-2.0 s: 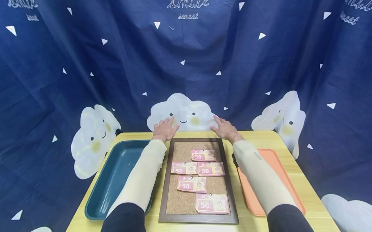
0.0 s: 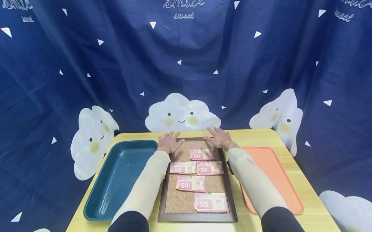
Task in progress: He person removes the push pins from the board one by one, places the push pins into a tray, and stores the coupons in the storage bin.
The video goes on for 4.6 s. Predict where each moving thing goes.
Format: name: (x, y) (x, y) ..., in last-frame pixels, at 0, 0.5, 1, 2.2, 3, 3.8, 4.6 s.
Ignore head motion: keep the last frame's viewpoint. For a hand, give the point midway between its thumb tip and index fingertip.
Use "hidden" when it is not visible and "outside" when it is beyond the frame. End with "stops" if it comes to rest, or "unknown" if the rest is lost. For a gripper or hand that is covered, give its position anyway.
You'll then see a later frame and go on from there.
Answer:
left hand: (180, 136) (182, 140) (184, 143) (188, 149) (192, 152) (193, 154) (193, 155)

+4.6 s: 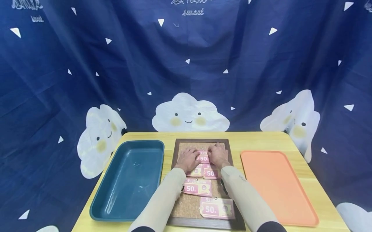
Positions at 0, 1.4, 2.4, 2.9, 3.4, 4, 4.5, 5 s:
pink 50 coupon: (204, 157) (204, 157) (205, 157) (206, 154) (206, 152) (199, 149) (195, 148) (191, 149)
small push pin: (208, 151) (209, 151) (210, 149) (213, 147) (215, 146) (219, 147) hidden hidden
left hand: (200, 157) (200, 157) (200, 156) (198, 151) (196, 148) (190, 145) (185, 143) (182, 142)
right hand: (207, 153) (208, 152) (209, 151) (212, 149) (215, 149) (219, 149) (224, 149) (229, 149)

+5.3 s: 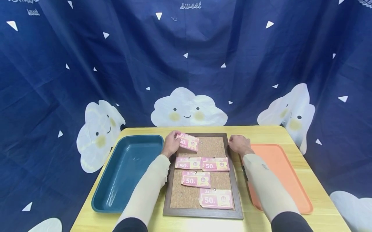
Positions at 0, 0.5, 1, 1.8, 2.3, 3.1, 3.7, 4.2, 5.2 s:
pink 50 coupon: (188, 142) (184, 141) (181, 141) (171, 142) (166, 144) (161, 145) (154, 146) (151, 149) (147, 155)
left hand: (179, 136) (174, 134) (170, 134) (160, 136) (156, 137) (150, 141) (145, 145) (141, 147) (138, 153)
right hand: (229, 142) (235, 144) (236, 145) (240, 147) (241, 149) (245, 151) stops

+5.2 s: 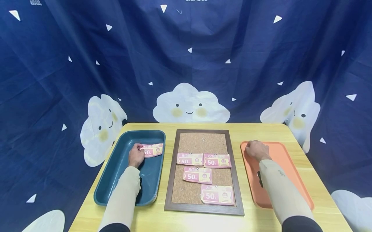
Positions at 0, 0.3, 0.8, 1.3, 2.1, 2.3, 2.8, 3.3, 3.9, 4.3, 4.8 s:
left hand: (140, 148) (140, 148) (140, 146) (148, 141) (158, 137) (162, 136) (167, 134) (169, 134) (174, 134) (179, 137) (182, 143)
right hand: (246, 149) (247, 149) (247, 147) (246, 144) (242, 142) (240, 141) (236, 139) (227, 139) (217, 140) (211, 143) (207, 144)

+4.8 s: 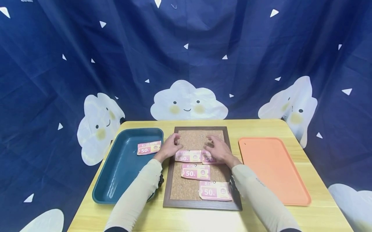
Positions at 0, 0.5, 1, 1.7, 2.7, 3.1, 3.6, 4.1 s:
left hand: (180, 141) (184, 149) (184, 153) stops
right hand: (205, 141) (200, 144) (196, 146) (191, 148) (189, 150) stops

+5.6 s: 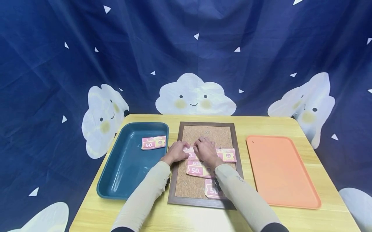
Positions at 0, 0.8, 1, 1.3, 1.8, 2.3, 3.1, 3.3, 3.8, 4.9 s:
pink 50 coupon: (192, 154) (191, 154) (191, 153) (192, 151) (193, 148) (193, 144) (191, 140) (190, 139) (187, 136) (173, 135)
small push pin: (194, 146) (194, 145) (195, 144) (196, 144) (200, 142) (204, 139) (209, 137) (210, 137) (214, 138) (223, 139)
left hand: (188, 152) (188, 152) (187, 151) (187, 149) (186, 144) (185, 139) (181, 134) (180, 134) (176, 131) (163, 131)
right hand: (193, 148) (193, 146) (194, 145) (195, 145) (199, 142) (203, 140) (209, 136) (211, 136) (214, 138) (223, 138)

